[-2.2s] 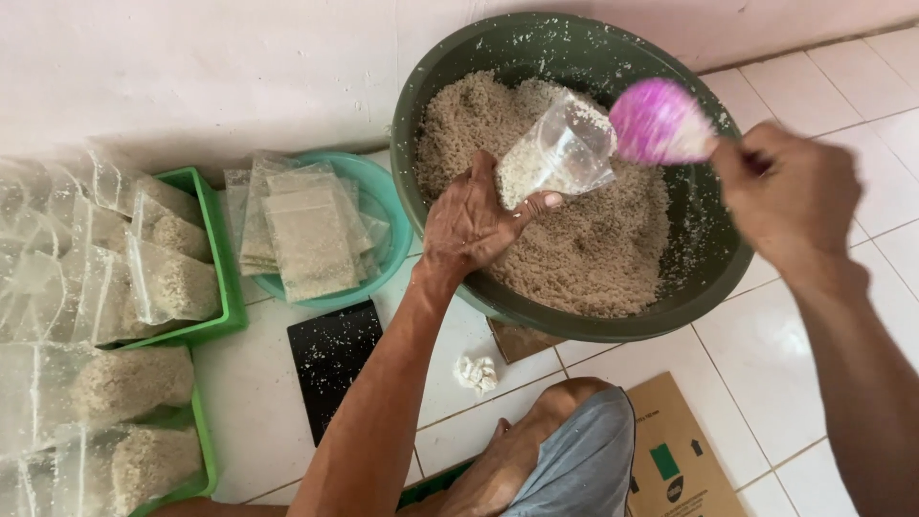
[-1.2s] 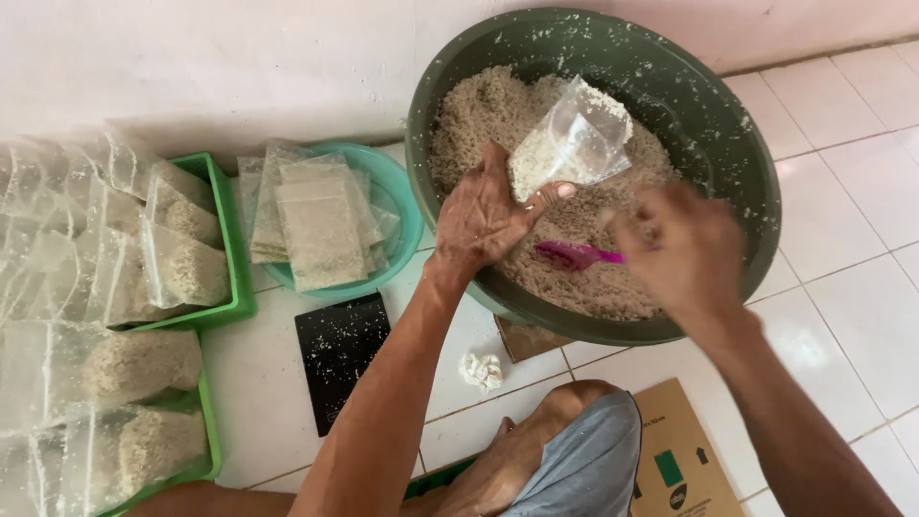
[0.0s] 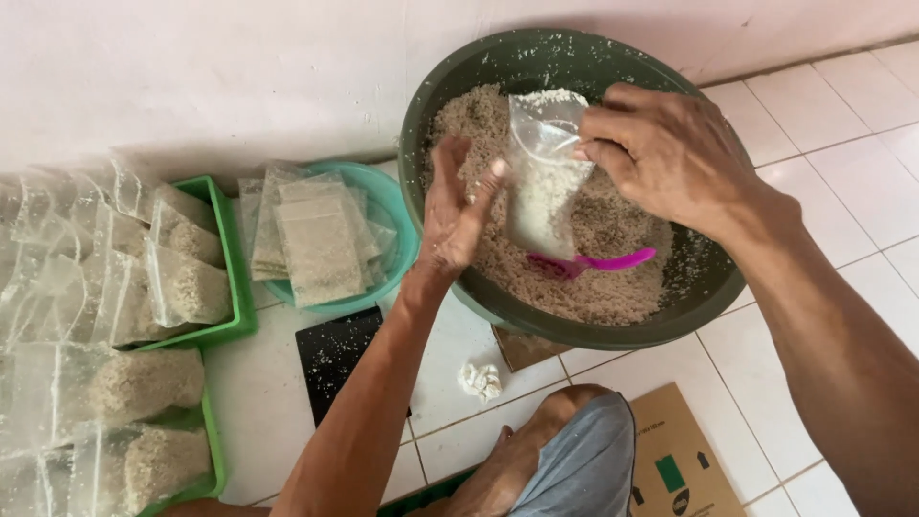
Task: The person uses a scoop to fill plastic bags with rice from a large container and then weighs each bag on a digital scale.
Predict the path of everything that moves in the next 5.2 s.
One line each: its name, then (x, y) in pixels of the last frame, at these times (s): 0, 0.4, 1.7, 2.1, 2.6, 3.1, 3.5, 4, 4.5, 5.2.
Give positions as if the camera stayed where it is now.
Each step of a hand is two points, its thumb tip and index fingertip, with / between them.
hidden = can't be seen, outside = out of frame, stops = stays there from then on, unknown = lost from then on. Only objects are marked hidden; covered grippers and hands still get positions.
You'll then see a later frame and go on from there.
clear zip bag of rice: (547, 172) (565, 185) (584, 172) (566, 194) (585, 153) (599, 139) (580, 158) (557, 153) (557, 170) (328, 309)
left hand: (503, 166)/(460, 128) (538, 163)/(527, 148) (570, 260)/(556, 209) (576, 233)/(562, 191) (591, 229)/(548, 177) (590, 246)/(526, 160) (601, 226)/(543, 169) (487, 151)/(422, 115) (525, 162)/(492, 135) (326, 394)/(319, 316)
right hand: (596, 136)/(599, 146) (615, 147)/(608, 152) (675, 138)/(667, 145) (641, 164)/(624, 169) (644, 127)/(651, 130) (660, 104)/(679, 111) (630, 136)/(644, 142) (647, 114)/(635, 116) (617, 144)/(608, 148) (385, 290)/(381, 306)

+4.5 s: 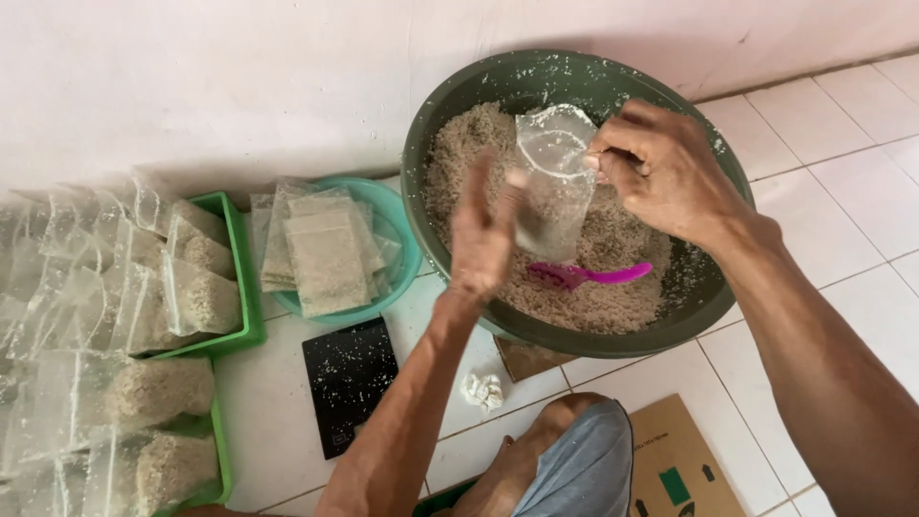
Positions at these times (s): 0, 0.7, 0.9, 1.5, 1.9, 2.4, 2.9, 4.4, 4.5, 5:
clear zip bag of rice: (553, 181) (329, 321) (296, 371) (314, 380) (322, 376) (322, 376) (320, 382) (455, 219) (460, 219) (482, 219)
left hand: (518, 175)/(488, 149) (328, 403)/(321, 328) (303, 413)/(292, 369) (327, 416)/(295, 363) (318, 423)/(282, 378) (336, 426)/(267, 405) (361, 389)/(274, 385) (444, 252)/(433, 194) (448, 248)/(436, 199) (485, 243)/(459, 188)
right hand: (610, 155)/(601, 159) (383, 301)/(379, 317) (325, 360)/(327, 368) (340, 389)/(319, 372) (382, 386)/(382, 347) (422, 412)/(424, 383) (412, 421)/(408, 394) (567, 246)/(510, 251) (567, 248)/(502, 256) (585, 235)/(502, 225)

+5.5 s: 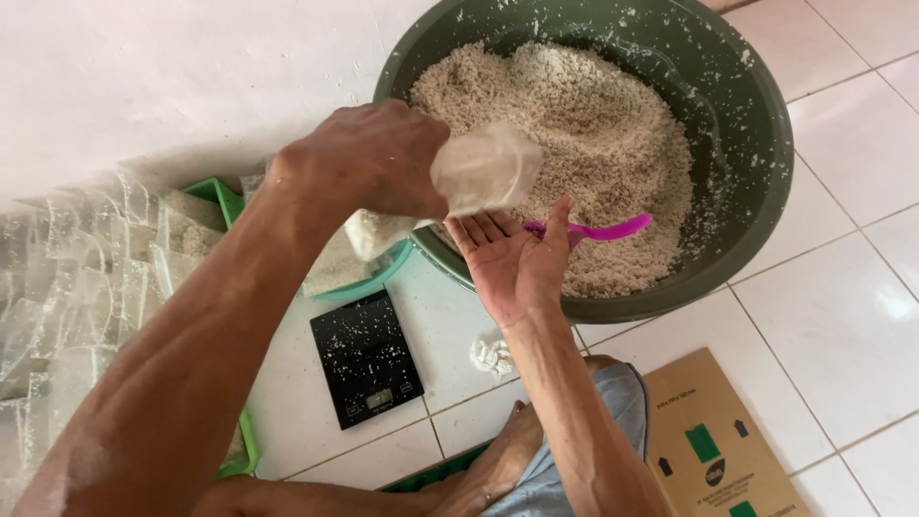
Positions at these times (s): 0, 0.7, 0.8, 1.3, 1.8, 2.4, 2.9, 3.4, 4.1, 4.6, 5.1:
clear zip bag of rice: (457, 180) (461, 177) (454, 172) (365, 234) (322, 279) (291, 364) (314, 364) (332, 355) (332, 355) (332, 355) (311, 364)
left hand: (423, 212)/(426, 167) (448, 228)/(415, 183) (436, 223)/(415, 183) (418, 280)/(325, 239) (379, 309)/(294, 294) (325, 375)/(274, 370) (333, 381)/(290, 369) (325, 407)/(259, 375) (277, 415)/(264, 405) (271, 416)/(273, 408) (278, 396)/(264, 375)
right hand: (576, 205)/(485, 193) (572, 182)/(507, 192) (556, 192)/(500, 196) (399, 286)/(397, 206) (308, 333)/(335, 239) (307, 358)/(294, 359) (338, 355)/(326, 355) (392, 372)/(394, 341) (432, 375)/(427, 358) (428, 376)/(423, 362) (355, 351)/(343, 330)

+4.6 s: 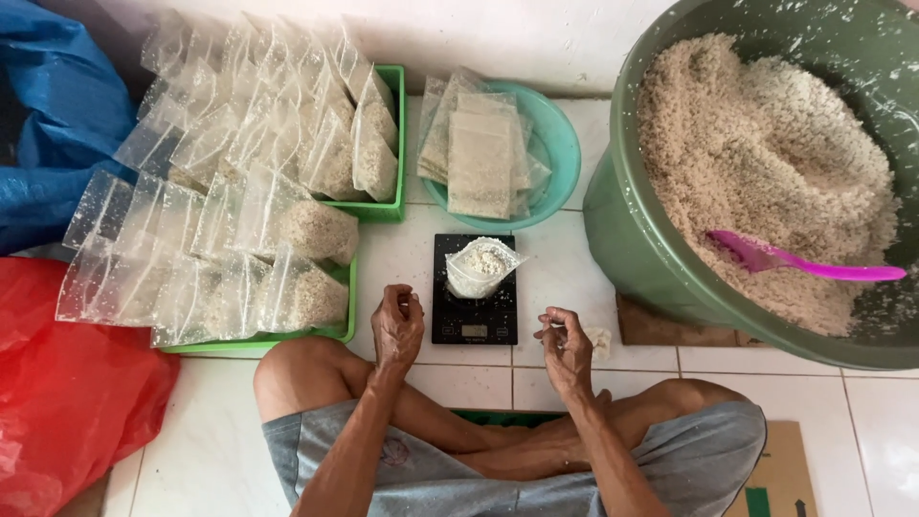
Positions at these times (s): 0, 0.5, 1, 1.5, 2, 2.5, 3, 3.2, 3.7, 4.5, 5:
clear zip bag of rice: (481, 267) (481, 264) (481, 264) (492, 258) (529, 301) (544, 342) (529, 368) (523, 367) (522, 367) (519, 363) (509, 358)
left hand: (409, 297)/(411, 292) (452, 278)/(451, 254) (452, 261)/(454, 258) (455, 251)/(459, 243) (534, 314)/(541, 271) (535, 328)/(527, 336) (519, 352)/(512, 358) (507, 364)/(510, 355) (495, 361)/(495, 365) (490, 363)/(488, 367) (476, 349)/(476, 354)
right hand: (549, 326)/(548, 312) (526, 270)/(524, 247) (513, 265)/(510, 257) (535, 259)/(534, 258) (546, 298)/(546, 304) (547, 328)/(544, 331) (539, 362)/(536, 352) (533, 363)/(534, 356) (527, 367)/(525, 356) (521, 369)/(519, 351) (528, 358)/(526, 351)

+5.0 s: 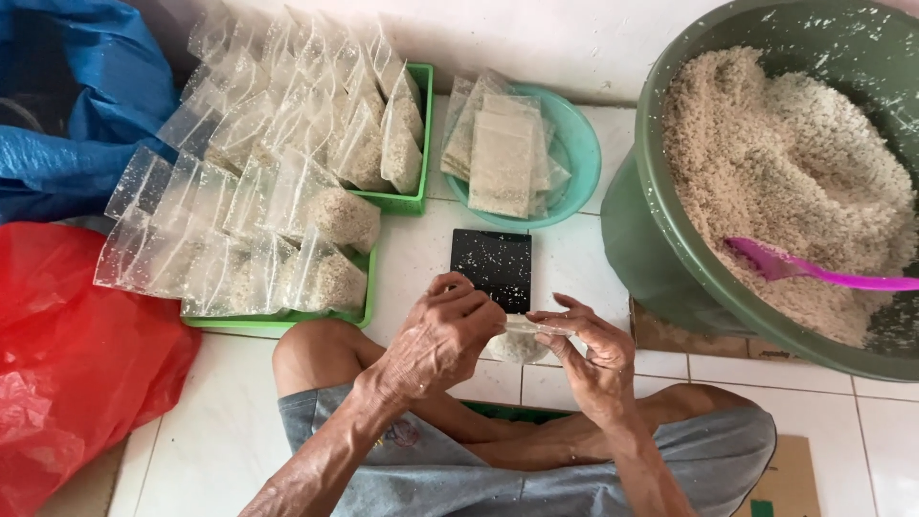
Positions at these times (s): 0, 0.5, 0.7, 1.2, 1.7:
left hand: (492, 325)/(492, 328) (502, 318)/(492, 320) (512, 321)/(501, 324) (488, 315)/(483, 317) (473, 321)/(471, 296)
right hand: (540, 340)/(538, 332) (548, 326)/(545, 319) (541, 330)/(540, 323) (549, 321)/(549, 315) (545, 312)/(548, 307)

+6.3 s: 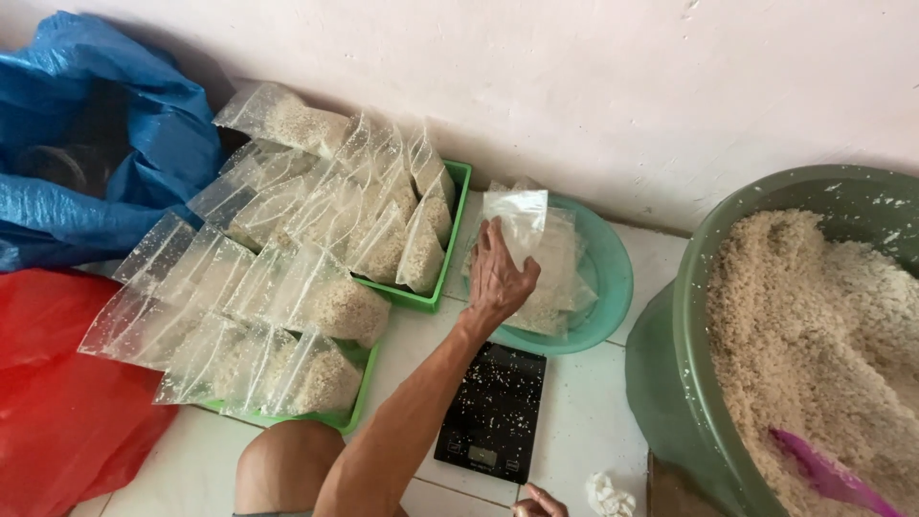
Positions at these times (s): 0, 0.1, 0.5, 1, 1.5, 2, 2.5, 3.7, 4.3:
magenta plastic scoop: (844, 483) (844, 483) (844, 483) (844, 483) (844, 483) (844, 483) (844, 483) outside outside
empty clear zip bag: (514, 230) (528, 236) (555, 381) (522, 459) (539, 485) (548, 501) (650, 469) outside outside
left hand: (531, 260)/(498, 216) (539, 274)/(507, 220) (548, 430)/(535, 366) (562, 515)/(505, 411) outside/(509, 426) outside/(530, 442) outside/(646, 396) outside/(912, 287) outside

